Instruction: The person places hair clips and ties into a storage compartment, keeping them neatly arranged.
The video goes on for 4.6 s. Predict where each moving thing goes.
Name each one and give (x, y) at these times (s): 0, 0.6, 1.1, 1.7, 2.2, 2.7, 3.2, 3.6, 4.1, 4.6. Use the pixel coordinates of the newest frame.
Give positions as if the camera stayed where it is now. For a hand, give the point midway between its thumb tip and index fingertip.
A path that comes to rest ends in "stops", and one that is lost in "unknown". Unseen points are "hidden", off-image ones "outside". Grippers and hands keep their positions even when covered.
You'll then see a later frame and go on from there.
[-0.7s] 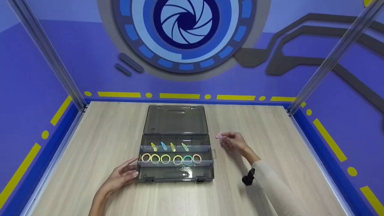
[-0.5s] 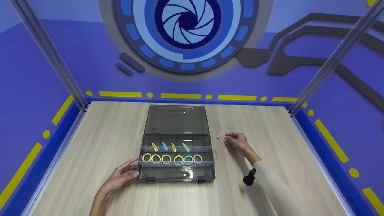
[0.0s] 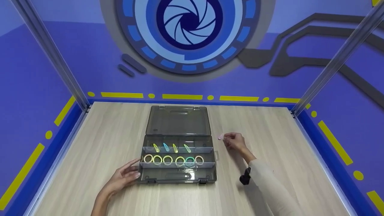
pink hair clip: (221, 137) (222, 137) (221, 139) (222, 139) (224, 139) (223, 141) (225, 142) (227, 142) (220, 141) (210, 139)
right hand: (226, 140) (223, 139) (223, 140) (223, 140) (225, 140) (226, 141) (228, 143) (229, 143) (222, 142) (212, 140)

